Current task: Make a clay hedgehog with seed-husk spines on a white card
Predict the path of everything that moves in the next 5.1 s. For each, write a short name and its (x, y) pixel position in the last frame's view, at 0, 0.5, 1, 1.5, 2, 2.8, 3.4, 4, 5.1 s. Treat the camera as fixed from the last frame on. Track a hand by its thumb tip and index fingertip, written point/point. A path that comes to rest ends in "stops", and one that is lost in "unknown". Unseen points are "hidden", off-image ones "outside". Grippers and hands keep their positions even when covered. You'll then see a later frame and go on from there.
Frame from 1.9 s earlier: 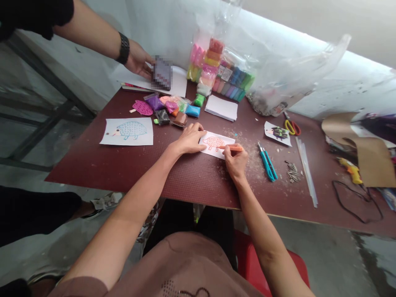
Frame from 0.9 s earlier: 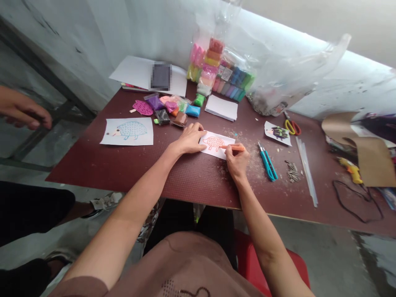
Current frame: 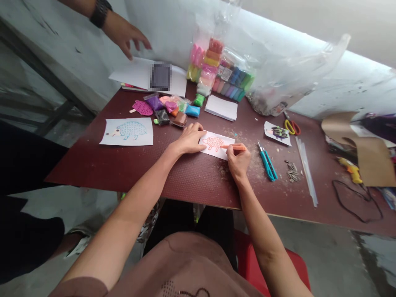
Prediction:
orange marker pen: (235, 148) (241, 146) (241, 144) (239, 141) (241, 136) (242, 134) (240, 131) (237, 133) (236, 137)
white card with orange hedgehog drawing: (216, 144) (216, 144) (217, 146) (217, 140) (220, 136) (221, 137) (220, 137) (217, 140) (218, 141)
left hand: (204, 147)/(206, 138) (204, 147)/(207, 138) (204, 146)/(208, 135) (203, 140)/(209, 129) (200, 136)/(204, 136) (199, 135)/(204, 133) (200, 137)/(202, 139) (199, 135)/(203, 134) (201, 135)/(204, 136)
right hand: (230, 145)/(225, 148) (236, 142)/(233, 147) (236, 144)/(237, 135) (234, 141)/(234, 134) (236, 136)/(235, 128) (239, 137)/(234, 126) (234, 133)/(232, 124) (229, 134)/(228, 128) (240, 133)/(239, 136)

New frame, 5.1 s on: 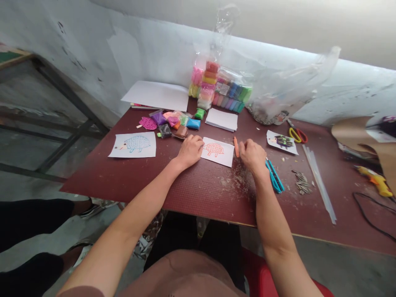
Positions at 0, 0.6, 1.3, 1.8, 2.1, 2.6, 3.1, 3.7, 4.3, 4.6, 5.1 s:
brown clay packet: (181, 132) (181, 132) (185, 128) (188, 125) (189, 128) (181, 131) stops
magenta clay lump: (173, 120) (173, 120) (173, 120) (173, 120) (173, 120) (173, 120) (187, 126) (206, 133) (213, 134) (213, 136) (212, 141)
small clear plastic clay wrapper: (173, 120) (173, 120) (173, 120) (173, 120) (173, 120) (173, 120) (189, 126) (211, 133) (216, 135) (213, 136) (212, 140)
left hand: (201, 146)/(204, 147) (200, 143)/(205, 142) (187, 136)/(187, 131) (184, 129)/(190, 122) (190, 130)/(193, 124) (188, 133)/(190, 134) (177, 125)/(178, 118) (202, 133)/(206, 135) (205, 130)/(202, 129) (217, 138)/(211, 142) (216, 137)/(209, 142)
right hand: (241, 143)/(240, 146) (238, 138)/(238, 142) (204, 142)/(205, 148) (213, 139)/(212, 145) (214, 140)/(214, 147) (213, 141)/(214, 148) (215, 140)/(216, 148) (219, 133)/(215, 132) (218, 132)/(219, 141) (208, 136)/(214, 144) (212, 137)/(216, 144)

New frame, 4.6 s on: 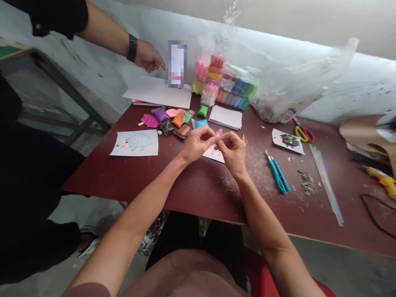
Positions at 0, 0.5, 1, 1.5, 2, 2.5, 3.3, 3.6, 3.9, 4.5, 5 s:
magenta clay lump: (218, 134) (217, 140) (219, 135) (218, 134) (224, 137) (228, 135) (223, 138) stops
small clear plastic clay wrapper: (218, 134) (217, 139) (219, 135) (218, 134) (224, 137) (228, 135) (223, 138) stops
left hand: (223, 137)/(216, 141) (221, 136)/(214, 141) (222, 138)/(216, 142) (213, 141)/(214, 143) (222, 140)/(219, 134) (227, 139)/(224, 138) (220, 139)/(222, 137) (219, 140)/(222, 140) (220, 137)/(220, 134) (227, 139)/(223, 136) (228, 140)/(223, 138)
right hand: (214, 135)/(219, 143) (218, 136)/(221, 143) (215, 138)/(223, 144) (217, 142)/(216, 144) (226, 139)/(223, 139) (233, 140)/(229, 140) (227, 141)/(224, 140) (223, 139)/(221, 138) (224, 137)/(222, 137) (223, 136)/(223, 135) (225, 138)/(224, 141)

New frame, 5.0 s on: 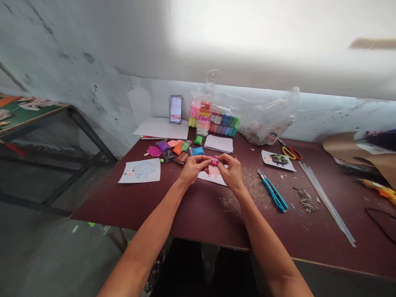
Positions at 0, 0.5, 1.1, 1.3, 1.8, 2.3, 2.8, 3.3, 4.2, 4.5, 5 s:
magenta clay lump: (215, 162) (213, 162) (215, 164) (214, 164) (211, 163) (215, 166) (215, 168) (216, 172) (219, 163) (218, 164) (213, 166)
small clear plastic clay wrapper: (214, 161) (212, 161) (215, 163) (213, 163) (211, 162) (213, 164) (214, 165) (214, 168) (212, 161) (209, 161) (206, 162)
left hand: (216, 162)/(214, 160) (215, 160)/(213, 162) (217, 159)/(213, 162) (217, 158)/(212, 162) (213, 157)/(210, 161) (215, 157)/(209, 163) (215, 158)/(210, 160) (219, 163)/(216, 169) (212, 156)/(207, 161) (209, 153)/(206, 161) (205, 149)/(201, 160)

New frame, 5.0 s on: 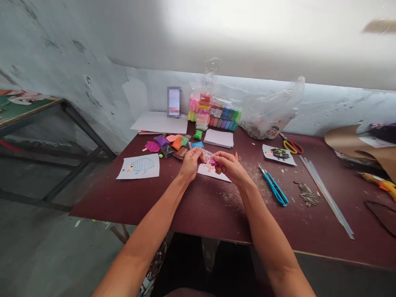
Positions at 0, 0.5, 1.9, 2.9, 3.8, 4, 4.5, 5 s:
magenta clay lump: (213, 162) (215, 163) (218, 160) (226, 157) (223, 154) (216, 157) (218, 160) (217, 160)
small clear plastic clay wrapper: (207, 157) (206, 157) (205, 156) (190, 167) (176, 168) stops
left hand: (205, 144)/(201, 155) (201, 142)/(199, 152) (206, 151)/(201, 155) (187, 157)/(189, 156) (197, 153)/(201, 152) (219, 154)/(220, 161) (222, 161)/(222, 161) (222, 158)/(217, 159)
right hand: (212, 157)/(214, 160) (211, 160)/(214, 165) (204, 158)/(216, 167) (226, 159)/(222, 155) (217, 153)/(219, 155) (210, 158)/(209, 155) (215, 161)/(217, 161) (213, 162)/(218, 162)

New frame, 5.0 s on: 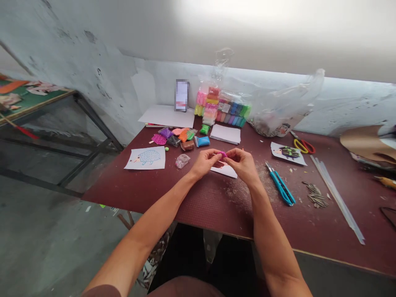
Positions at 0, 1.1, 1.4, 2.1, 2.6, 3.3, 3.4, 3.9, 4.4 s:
left hand: (227, 154)/(223, 154) (224, 157)/(223, 152) (225, 156)/(221, 155) (222, 153)/(220, 150) (223, 159)/(219, 154) (223, 153)/(217, 150) (223, 153)/(215, 150) (226, 165)/(221, 160) (227, 160)/(220, 162)

